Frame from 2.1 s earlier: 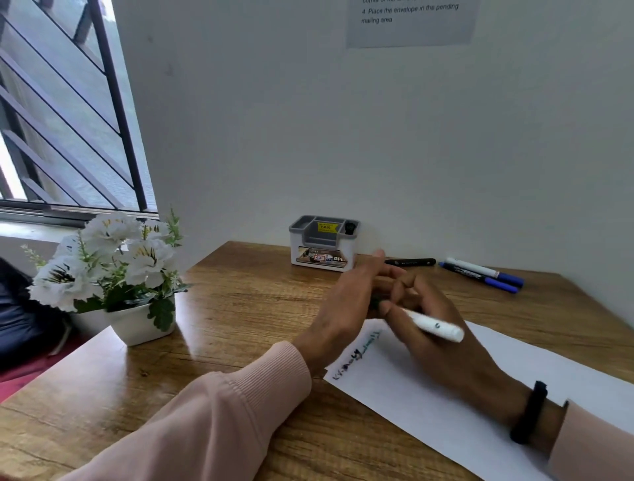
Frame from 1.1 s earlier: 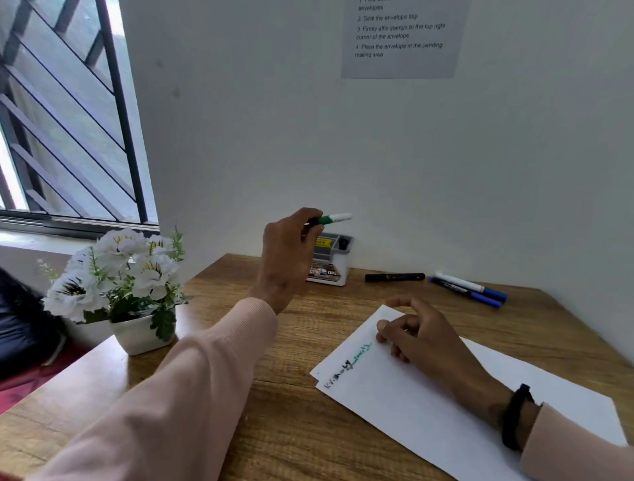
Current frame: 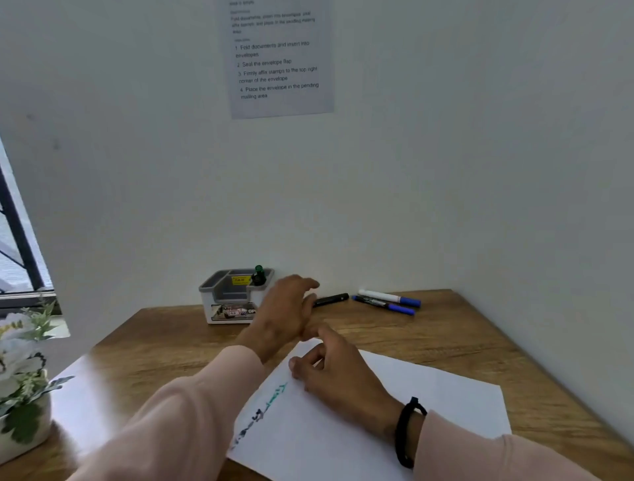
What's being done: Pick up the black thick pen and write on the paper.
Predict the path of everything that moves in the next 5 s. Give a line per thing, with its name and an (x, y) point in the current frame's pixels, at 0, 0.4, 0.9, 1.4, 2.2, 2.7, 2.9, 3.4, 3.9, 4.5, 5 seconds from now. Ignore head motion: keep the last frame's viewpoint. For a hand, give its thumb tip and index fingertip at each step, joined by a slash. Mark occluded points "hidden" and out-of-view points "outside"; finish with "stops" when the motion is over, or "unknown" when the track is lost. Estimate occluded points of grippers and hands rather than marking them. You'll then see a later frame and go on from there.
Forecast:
thick black pen: (329, 300) (317, 303) (324, 351) (321, 339) (326, 339) (328, 338) (328, 339) (329, 337) (330, 335) stops
left hand: (313, 293)/(317, 279) (304, 312)/(301, 309) (302, 364)/(304, 345) (282, 353)/(284, 347) (275, 368)/(292, 361) (274, 363)/(291, 357) (275, 363)/(291, 357) (275, 361)/(290, 356) (275, 362)/(290, 356) (275, 362)/(290, 354) (282, 366)/(290, 355)
right hand: (289, 357)/(299, 337) (309, 359)/(306, 345) (287, 333)/(292, 352) (300, 332)/(282, 353) (289, 369)/(292, 374) (290, 365)/(296, 374) (290, 365)/(294, 374) (291, 362)/(298, 370) (294, 358)/(301, 366) stops

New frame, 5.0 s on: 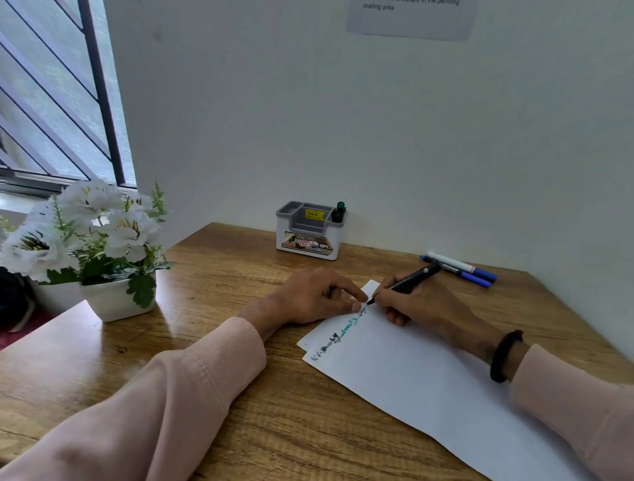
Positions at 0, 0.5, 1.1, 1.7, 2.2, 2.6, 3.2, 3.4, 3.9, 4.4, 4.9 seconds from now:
thick black pen: (407, 283) (407, 279) (407, 276) (407, 277) (414, 272) (422, 269) (410, 287) (394, 303) (381, 300) (392, 288) (385, 295)
black pen cap: hidden hidden hidden hidden hidden hidden (331, 273) (334, 276) (351, 282) hidden hidden
left hand: (360, 301)/(366, 294) (359, 301)/(366, 294) (360, 301)/(366, 293) (359, 301)/(366, 293) (359, 302)/(366, 295) (359, 304)/(364, 292) (335, 282)/(353, 248) (339, 285)/(357, 244) (350, 286)/(380, 238) (388, 275)/(377, 225) (400, 331)/(383, 224)
right hand: (378, 293)/(380, 303) (378, 292)/(384, 302) (380, 291)/(386, 303) (380, 289)/(389, 305) (386, 282)/(389, 297) (392, 270)/(391, 291) (382, 274)/(381, 264) (373, 293)/(364, 273) (369, 294)/(353, 274) (381, 277)/(368, 261) (370, 296)/(358, 269)

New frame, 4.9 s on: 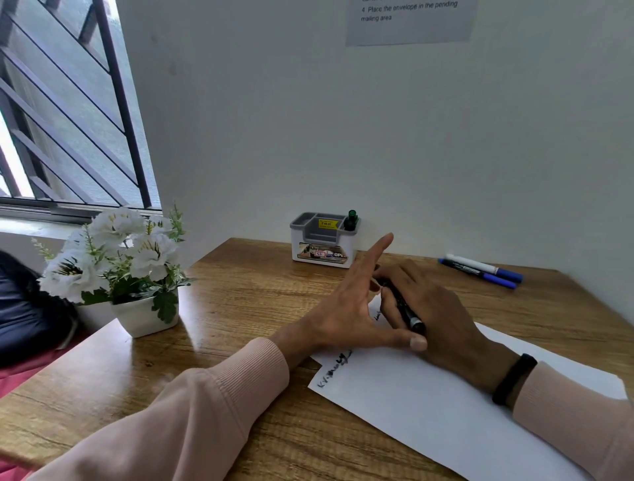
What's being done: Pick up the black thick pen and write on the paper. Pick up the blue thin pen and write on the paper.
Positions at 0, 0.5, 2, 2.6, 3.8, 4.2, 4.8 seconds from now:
thick black pen: (400, 301) (386, 292) (335, 210) (292, 215) stops
thin blue pen with black barrel: (477, 274) (477, 274) hidden hidden (432, 297) (431, 259) (420, 281)
thin blue pen cap: hidden hidden hidden hidden hidden (397, 274) (380, 289)
left hand: (416, 338)/(392, 231) (413, 329)/(390, 224) (311, 247)/(285, 203) (309, 254)/(297, 235) (349, 274)/(350, 278) (380, 277)/(385, 253) (381, 290)/(379, 290)
right hand: (384, 303)/(371, 277) (392, 286)/(381, 254) (328, 197)/(340, 169) (290, 209)/(295, 191) (441, 297)/(453, 302) (414, 256)/(424, 264) (414, 278)/(387, 284)

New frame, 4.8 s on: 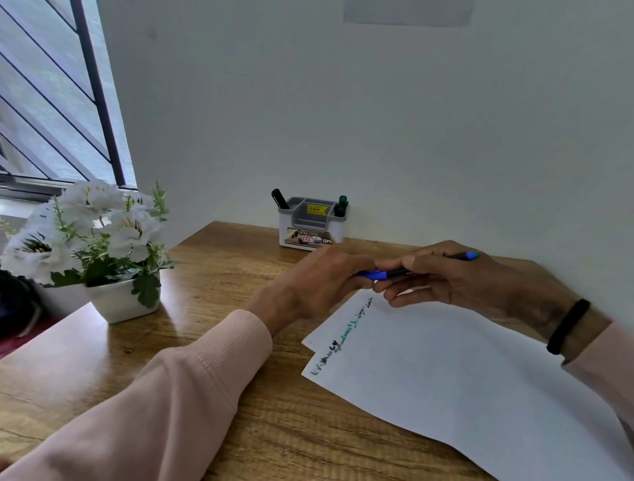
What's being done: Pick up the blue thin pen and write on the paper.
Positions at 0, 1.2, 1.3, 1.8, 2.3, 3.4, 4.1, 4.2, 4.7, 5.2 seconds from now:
thin blue pen with black barrel: (414, 267) (412, 271) (415, 271) (415, 269) (417, 267) (398, 283) (396, 288) (390, 288) (387, 301) (388, 262)
thin blue pen cap: (371, 275) (342, 284) (342, 283) (343, 283) (342, 283) (342, 273) (342, 276) (343, 278) (350, 289) hidden
left hand: (373, 276)/(370, 276) (366, 292)/(368, 283) (366, 292)/(368, 283) (365, 291)/(368, 283) (366, 292)/(367, 284) (363, 284)/(338, 291) (357, 287)/(334, 292) (356, 286)/(338, 291) (347, 291)/(351, 302) (372, 270)/(356, 269)
right hand: (406, 264)/(379, 270) (386, 285)/(388, 292) (387, 285)/(389, 291) (385, 280)/(389, 288) (386, 280)/(390, 288) (383, 274)/(364, 272) (386, 272)/(359, 272) (381, 273)/(356, 273) (365, 275)/(377, 313) (377, 253)/(381, 261)

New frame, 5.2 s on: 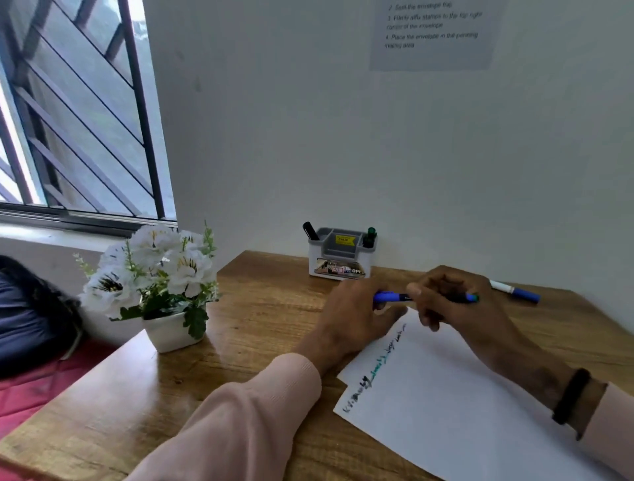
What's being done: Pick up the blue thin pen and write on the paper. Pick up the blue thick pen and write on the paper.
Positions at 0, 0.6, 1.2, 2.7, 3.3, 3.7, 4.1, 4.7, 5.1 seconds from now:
thin blue pen with black barrel: (424, 298) (328, 226) (326, 226) (324, 235) stops
thick blue marker with white barrel: (509, 290) hidden hidden (436, 296) (422, 312) (427, 314) (452, 304) (449, 308) (452, 297)
thick blue marker cap: hidden hidden hidden (397, 301) (402, 307) (390, 309) (384, 312) (375, 317) (375, 318)
left hand: (406, 303)/(389, 302) (321, 234)/(319, 222) (318, 257)/(317, 239) (399, 306)/(397, 302) (405, 310)/(406, 302) (397, 313)/(393, 313) (375, 297)/(372, 311) (410, 334)/(406, 318) (410, 333)/(403, 311)
right hand: (413, 289)/(416, 296) (352, 227)/(360, 194) (317, 228)/(319, 230) (425, 279)/(417, 280) (413, 315)/(417, 310) (413, 314)/(436, 324) (456, 288)/(435, 278) (423, 321)/(423, 325) (428, 311)/(434, 330)

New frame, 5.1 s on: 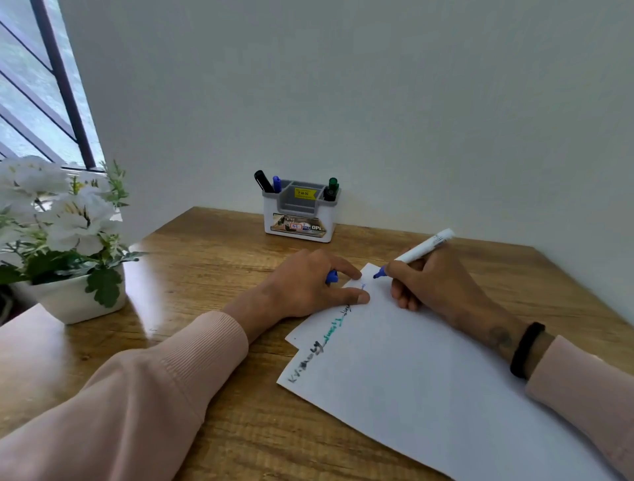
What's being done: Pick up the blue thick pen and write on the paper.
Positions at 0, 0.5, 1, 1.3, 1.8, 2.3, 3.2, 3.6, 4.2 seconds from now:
thick blue marker with white barrel: (415, 253) (410, 255) (409, 255) (413, 251) (404, 251) (402, 253) (414, 252) stops
left hand: (368, 292)/(363, 269) (348, 277)/(361, 269) (358, 281)/(361, 272) stops
right hand: (389, 268)/(394, 289) (386, 269)/(391, 289) (384, 268)/(394, 290) (386, 262)/(384, 276) (374, 268)/(384, 283) (374, 269)/(385, 284) (383, 262)/(382, 272) (382, 267)/(393, 278) (385, 265)/(392, 274)

